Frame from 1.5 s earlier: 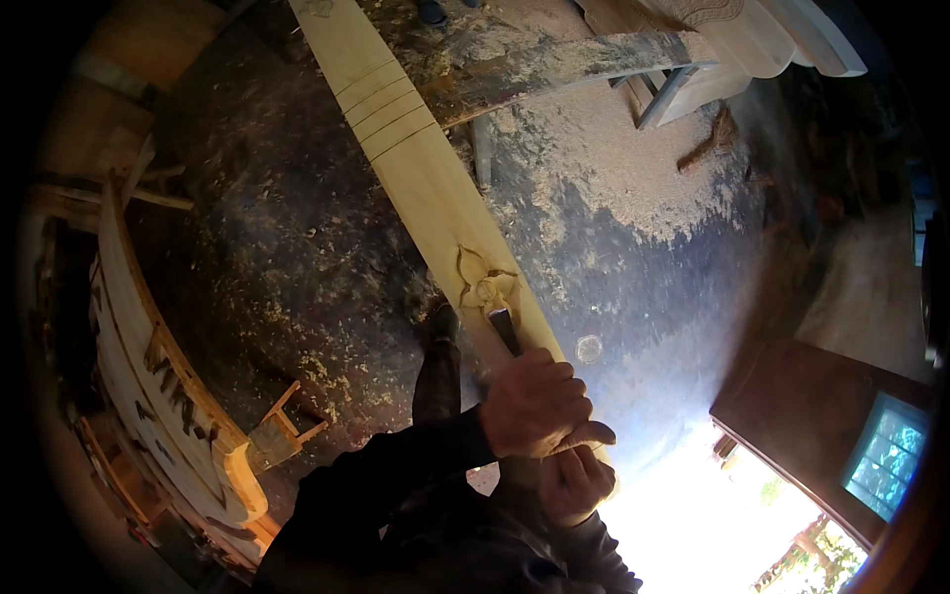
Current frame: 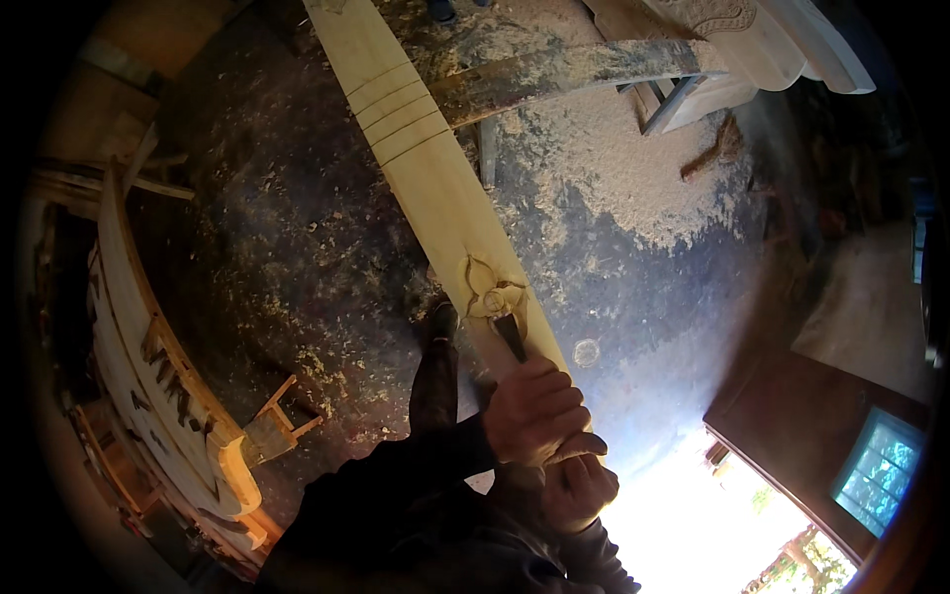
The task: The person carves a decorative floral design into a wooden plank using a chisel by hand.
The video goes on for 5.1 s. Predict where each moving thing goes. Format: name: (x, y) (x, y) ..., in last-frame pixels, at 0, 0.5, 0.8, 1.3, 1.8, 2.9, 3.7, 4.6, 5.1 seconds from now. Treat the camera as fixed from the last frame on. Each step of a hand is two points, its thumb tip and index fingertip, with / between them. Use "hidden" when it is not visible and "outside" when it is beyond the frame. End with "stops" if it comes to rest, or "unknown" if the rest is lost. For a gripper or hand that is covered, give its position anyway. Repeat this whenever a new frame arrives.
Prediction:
left hand: (603, 440)/(568, 426) (583, 441)/(569, 415) (586, 436)/(569, 414) (598, 425)/(577, 407) (601, 419)/(572, 403) (608, 402)/(586, 392) (581, 422)/(576, 411) (583, 420)/(581, 407) (594, 407)/(582, 398)
right hand: (559, 455)/(558, 441) (571, 466)/(569, 447) (572, 464)/(571, 440) (571, 455)/(573, 434) (577, 448)/(577, 428) (639, 449)/(618, 422) (593, 466)/(585, 445) (594, 466)/(589, 443) (594, 452)/(588, 430)

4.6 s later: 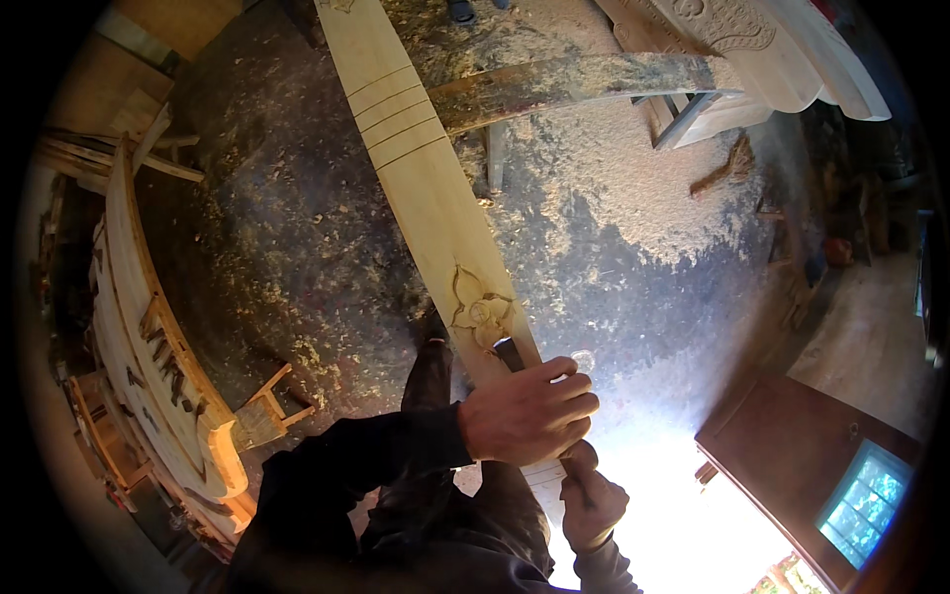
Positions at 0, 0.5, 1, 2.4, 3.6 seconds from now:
long metal wood chisel: (514, 361) (512, 355) (509, 350) (510, 342) (511, 341)
left hand: (563, 437)/(562, 423) (575, 424)/(564, 414) (590, 424)/(564, 409) (591, 430)/(553, 417) (610, 425)/(572, 410)
right hand: (573, 482)/(570, 458) (574, 467)/(569, 446) (575, 460)/(571, 436) (621, 462)/(618, 445) (650, 499)/(628, 436)

